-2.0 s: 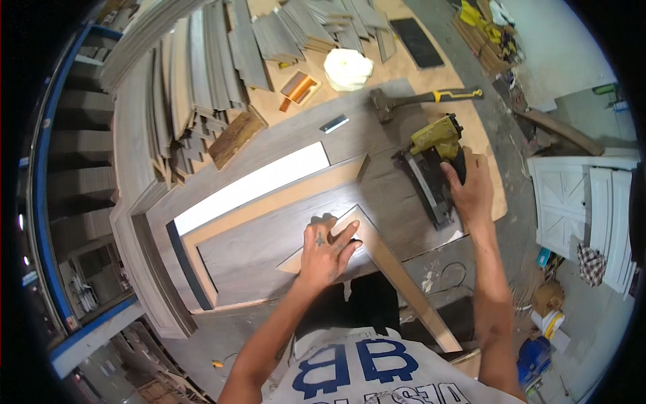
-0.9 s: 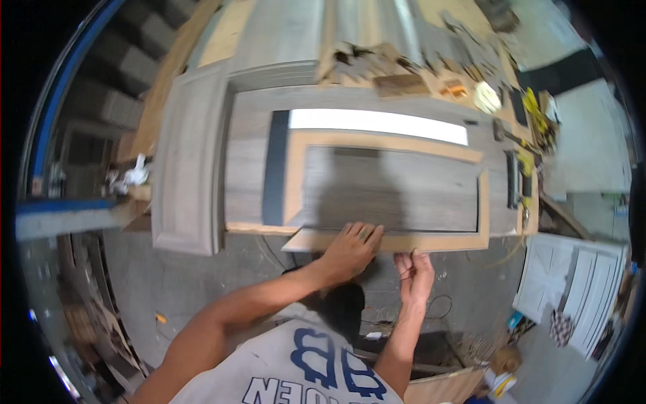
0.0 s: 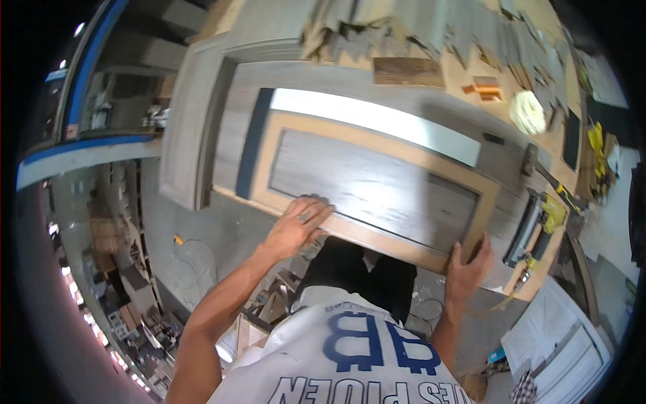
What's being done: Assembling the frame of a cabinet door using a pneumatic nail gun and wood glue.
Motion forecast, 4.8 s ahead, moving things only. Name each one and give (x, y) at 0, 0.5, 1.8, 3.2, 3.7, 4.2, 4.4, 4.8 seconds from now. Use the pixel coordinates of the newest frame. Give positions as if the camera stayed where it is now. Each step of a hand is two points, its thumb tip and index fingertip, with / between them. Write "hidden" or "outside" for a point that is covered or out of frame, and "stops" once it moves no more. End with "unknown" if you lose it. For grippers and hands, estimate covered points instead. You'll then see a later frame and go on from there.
yellow pneumatic nail gun: (540, 224) (540, 224) (540, 224) (522, 215) (525, 267) (340, 303) (291, 287) (292, 291)
mitered wooden door frame section: (368, 235) (379, 250) (418, 251) (429, 248) (405, 229) (301, 213) (288, 213) (304, 214)
left hand: (322, 233)/(333, 209) (302, 234)/(324, 212) (472, 206)/(480, 169) (468, 206)/(477, 175) (465, 209)/(470, 158) (248, 205)/(253, 148) (250, 204)/(254, 151) (264, 203)/(269, 150)
right hand: (461, 247)/(488, 236) (454, 247)/(483, 236) (449, 254)/(479, 240) (515, 222)/(534, 222) (529, 273)/(532, 273) (334, 308)/(331, 314) (282, 291)/(285, 294) (284, 294)/(286, 296)

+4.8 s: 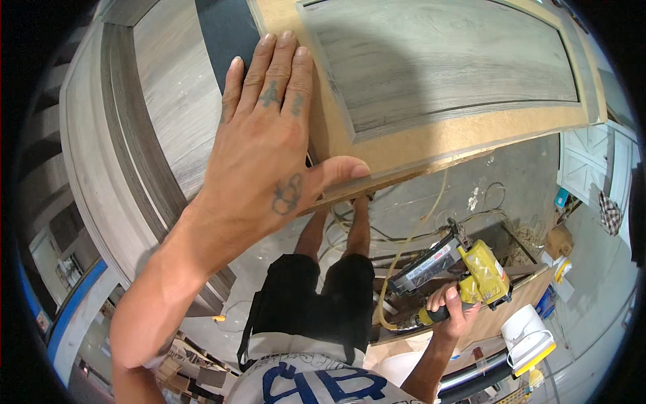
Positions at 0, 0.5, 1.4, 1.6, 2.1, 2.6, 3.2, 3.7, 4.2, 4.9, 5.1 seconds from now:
yellow pneumatic nail gun: (462, 275) (463, 272) (360, 252) (349, 253) (345, 249) (551, 302) (590, 71) (587, 66) stops
mitered wooden door frame section: (474, 130) (475, 127) (450, 130) (445, 131) (449, 125) (492, 114) (472, 122) stops
right hand: (453, 287)/(453, 289) (450, 290)/(456, 272) (340, 278)/(334, 272) (330, 277)/(320, 250) (325, 270)/(320, 258) (539, 311)/(532, 311) (598, 74)/(594, 77) unknown

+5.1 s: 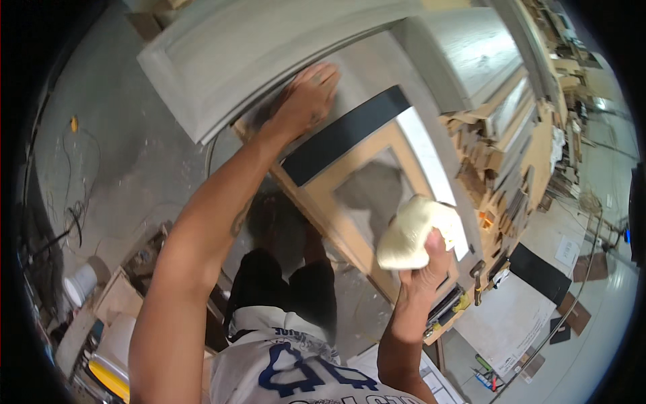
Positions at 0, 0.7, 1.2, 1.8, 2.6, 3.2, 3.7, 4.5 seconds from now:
pale yellow glue bag: (416, 232) (378, 190) (362, 181) (363, 175) (398, 147) (429, 130) (448, 154) (473, 233)
left hand: (335, 91)/(341, 75) (342, 89)/(342, 82) (342, 91)/(341, 84) (344, 97)/(346, 80) (338, 93)/(339, 74) (331, 90)/(335, 73) (328, 87)/(334, 72) (319, 79)/(322, 60)
right hand: (431, 234)/(432, 205) (409, 177)/(396, 168) (387, 172)/(391, 170) (388, 165)/(392, 163) (422, 139)/(421, 134) (450, 125)/(451, 121) (460, 150)/(463, 151) (478, 229)/(480, 233)

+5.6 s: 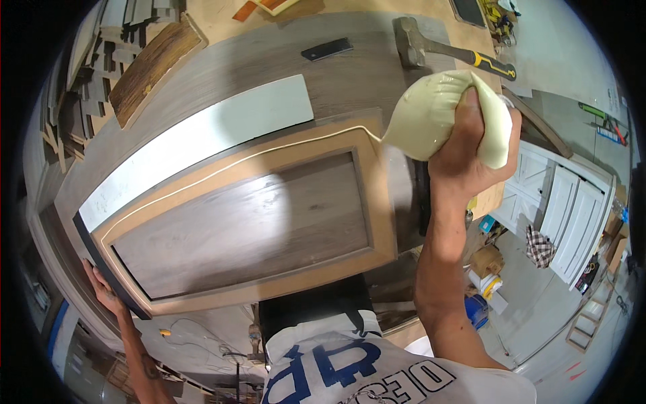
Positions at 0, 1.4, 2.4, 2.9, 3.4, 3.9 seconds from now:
pale yellow glue bag: (442, 115) (373, 298) (190, 312) (153, 305) (138, 296) hidden
left hand: (95, 271)/(85, 260) (96, 268)/(84, 254) (94, 269)/(87, 262) (94, 267)/(91, 258) (97, 265)/(89, 255) (104, 257)/(94, 249)
right hand: (465, 95)/(465, 89) (429, 271)/(434, 259) (184, 309)/(194, 286) (130, 309)/(126, 289) (120, 301)/(110, 288) unknown

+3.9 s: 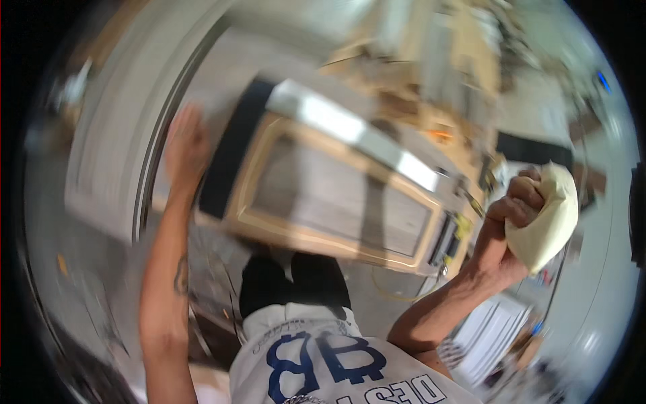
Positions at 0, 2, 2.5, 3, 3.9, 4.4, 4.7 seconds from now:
pale yellow glue bag: (547, 217) (468, 149) stops
grey wood-grain door panel: hidden (232, 30) (347, 238) (341, 205) (352, 209) (355, 204) (330, 203)
left hand: (203, 121)/(200, 103) (214, 137)/(189, 113) (232, 298)/(236, 264) (239, 234)/(242, 225) (223, 230)/(222, 229) (209, 227)/(191, 217) (222, 228)/(198, 224)
right hand: (542, 222)/(545, 181) (367, 56)/(348, 46) (443, 302)/(435, 287) (426, 282)/(420, 269) (422, 272)/(405, 272) (445, 247)/(457, 242) (458, 247)/(467, 243)

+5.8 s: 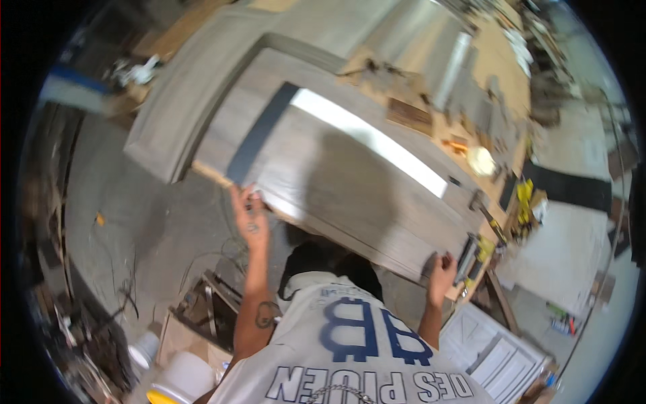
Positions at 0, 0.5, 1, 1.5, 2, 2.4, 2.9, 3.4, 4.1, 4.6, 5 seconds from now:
grey wood-grain door panel: (348, 190) (361, 203) (338, 195) (334, 197) (346, 202) (368, 214) (375, 222) (377, 221) (379, 224) (374, 222) (352, 203)
left hand: (257, 194)/(238, 185) (249, 203)/(230, 193) (266, 217)/(255, 220) (276, 212)/(268, 213) (335, 241)/(314, 236) (404, 280)/(382, 274) (405, 278)/(390, 271) (414, 285)/(393, 282) (414, 287)/(408, 280) (402, 274)/(402, 271) (330, 237)/(328, 243)
right hand: (439, 257)/(447, 254) (433, 261)/(445, 259) (332, 147)/(337, 128) (315, 120)/(319, 114) (367, 153)/(369, 143) (436, 207)/(438, 196) (439, 206)/(440, 195) (447, 208)/(449, 200) (448, 210)/(451, 202) (438, 204)/(441, 195) (388, 181)/(396, 167)

